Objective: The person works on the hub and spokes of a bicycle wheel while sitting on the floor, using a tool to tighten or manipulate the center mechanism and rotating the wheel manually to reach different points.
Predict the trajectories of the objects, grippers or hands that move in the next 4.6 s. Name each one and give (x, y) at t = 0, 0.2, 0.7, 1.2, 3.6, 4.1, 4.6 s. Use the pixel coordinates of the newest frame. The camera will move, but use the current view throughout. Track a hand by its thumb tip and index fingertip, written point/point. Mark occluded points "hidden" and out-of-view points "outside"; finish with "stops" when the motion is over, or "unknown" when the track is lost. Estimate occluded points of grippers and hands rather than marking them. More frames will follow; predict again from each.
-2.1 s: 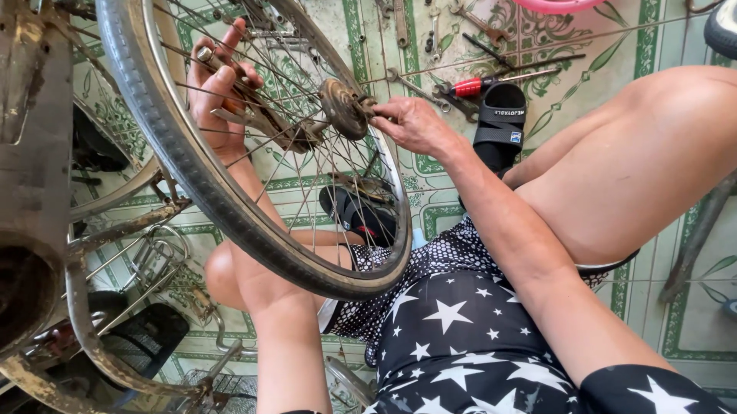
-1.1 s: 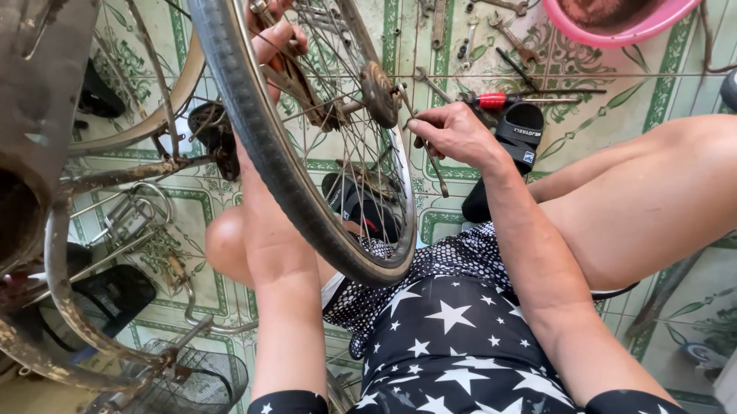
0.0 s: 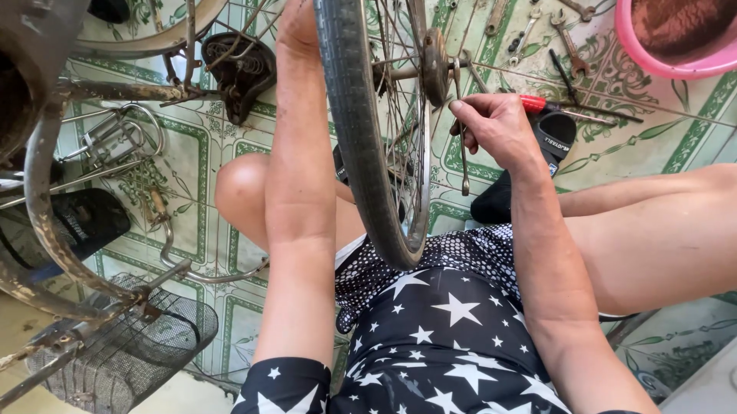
bicycle wheel: (374, 92) (371, 94) (357, 82) (343, 72) hidden hidden (372, 100)
metal wrench: (462, 129) (453, 127) (437, 120) (431, 109) (469, 132) (462, 107) (453, 112)
locking pliers: (364, 64) (364, 64) (346, 33) (337, 40) hidden hidden (369, 74)
right hand: (455, 105)/(448, 109) (448, 108)/(441, 110) (432, 112)/(425, 111) (425, 116)/(421, 109) (459, 107)/(454, 116) (458, 105)/(453, 100) (449, 110)/(445, 101)

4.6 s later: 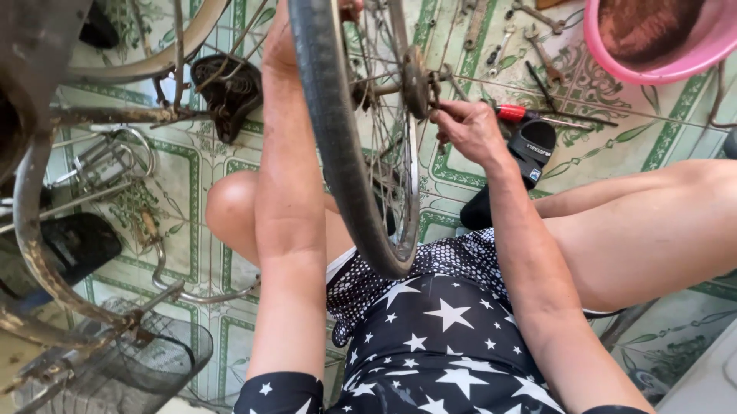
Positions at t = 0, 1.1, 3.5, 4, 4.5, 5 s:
bicycle wheel: (357, 101) (338, 73) hidden (353, 95) (334, 83) (335, 81)
metal wrench: (439, 113) (429, 98) (438, 112) (432, 102) (430, 132) (433, 145)
locking pliers: (352, 76) (331, 44) hidden (339, 43) (325, 41) (327, 40)
right hand: (435, 111)/(431, 103) (419, 105)/(415, 91) (434, 105)/(428, 103) (429, 108)/(425, 99) (427, 118)/(420, 120) (424, 122)/(422, 135)

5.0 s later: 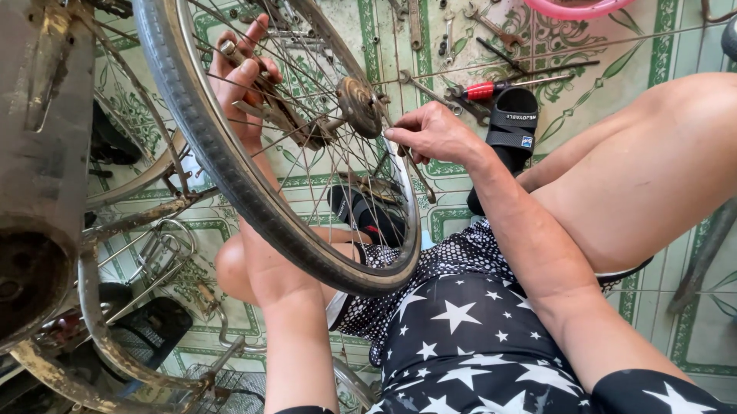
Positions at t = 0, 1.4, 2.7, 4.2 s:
bicycle wheel: (290, 129) (290, 129) (287, 131) (349, 125)
metal wrench: (407, 152) (401, 131) (401, 123) (423, 123)
left hand: (251, 70)/(238, 39) (248, 73)/(237, 40) (243, 76)/(230, 44) (275, 45)/(290, 51)
right hand: (389, 134)/(395, 145) (393, 130)/(389, 125) (397, 130)/(394, 119) (409, 110)/(410, 116)

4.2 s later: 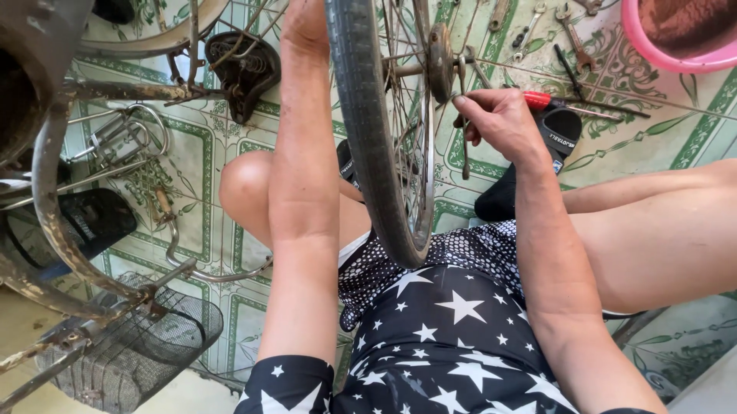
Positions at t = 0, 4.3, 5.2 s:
bicycle wheel: (382, 90) (373, 89) (354, 64)
metal wrench: (464, 118) (457, 104) (440, 88)
right hand: (458, 100)/(452, 107) (451, 95)/(446, 92) (439, 102)/(435, 89)

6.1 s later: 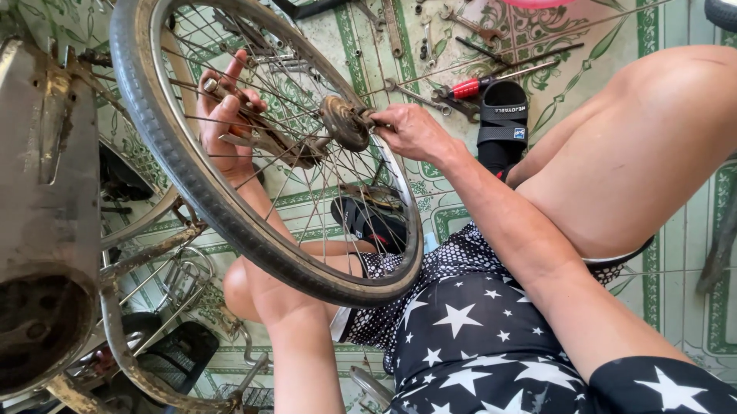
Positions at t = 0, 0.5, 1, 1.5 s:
metal wrench: (379, 120) (369, 113) (383, 122) (387, 139)
right hand: (377, 129)/(368, 120) (371, 113)/(362, 105) (383, 132)/(375, 124) (381, 139)/(374, 125)

